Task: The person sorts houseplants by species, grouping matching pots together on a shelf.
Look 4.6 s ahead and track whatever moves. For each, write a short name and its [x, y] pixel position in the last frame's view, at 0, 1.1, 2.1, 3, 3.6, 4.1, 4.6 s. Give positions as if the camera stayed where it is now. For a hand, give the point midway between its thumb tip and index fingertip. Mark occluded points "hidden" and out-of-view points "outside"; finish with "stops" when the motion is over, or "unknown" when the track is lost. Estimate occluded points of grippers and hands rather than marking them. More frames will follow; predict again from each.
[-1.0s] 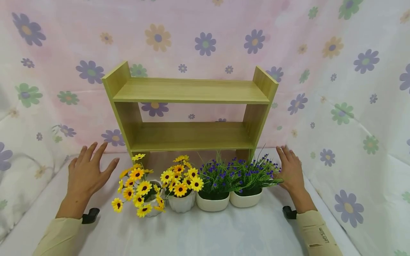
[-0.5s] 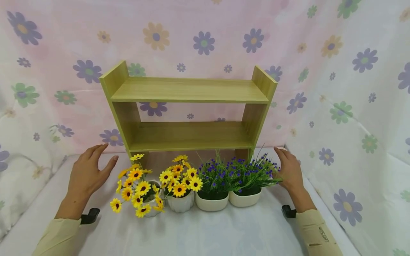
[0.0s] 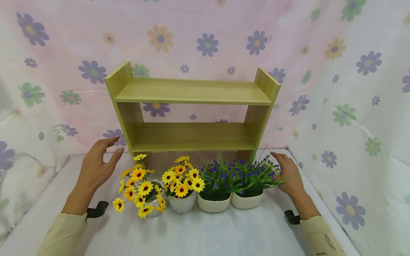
purple flowers in cream oval pot: [248, 187] [247, 187] [256, 179] [272, 135] [267, 76] [257, 65] [254, 67]
left hand: [117, 143] [129, 140] stops
right hand: [269, 164] [253, 186] [258, 179] [275, 133] [264, 80] [255, 69] [253, 74]

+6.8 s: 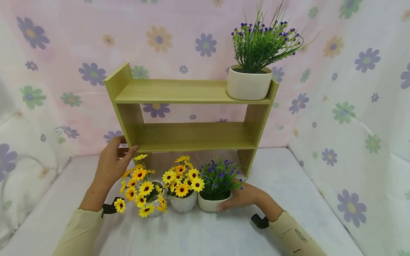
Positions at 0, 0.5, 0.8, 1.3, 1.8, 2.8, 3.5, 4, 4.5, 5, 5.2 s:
purple flowers in cream oval pot: [216, 189] [218, 185] [224, 178] [223, 156] [209, 106] [189, 65] stops
right hand: [211, 191] [213, 186] [218, 179] [223, 158] [211, 113] [194, 71] [202, 81] [208, 120] [199, 158] [182, 192] [176, 193]

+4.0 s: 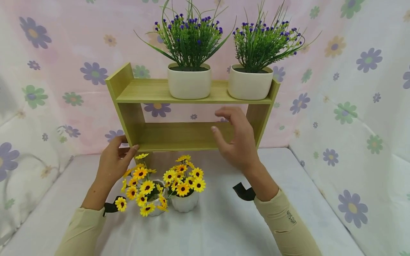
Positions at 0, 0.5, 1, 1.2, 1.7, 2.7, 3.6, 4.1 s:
yellow daisies in white ribbed pot: [184, 188] [184, 188] [184, 188] [184, 187] [184, 187] [220, 143] [233, 129] [240, 128]
right hand: [210, 120] [200, 157] [183, 191] [177, 193] [177, 192] [215, 147] [230, 129] [236, 130]

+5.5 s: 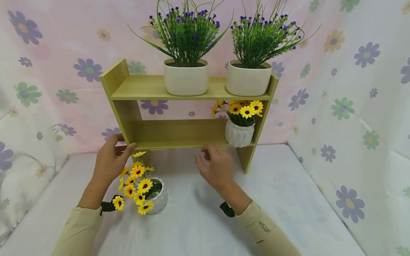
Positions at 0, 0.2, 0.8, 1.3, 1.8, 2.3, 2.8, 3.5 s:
yellow daisies in white ribbed pot: [147, 188] [147, 188] [147, 189] [147, 188] [153, 179] [164, 153] [185, 131] [187, 124]
right hand: [194, 154] [169, 175] [148, 190] [148, 190] [154, 181] [170, 157] [186, 135] [187, 124]

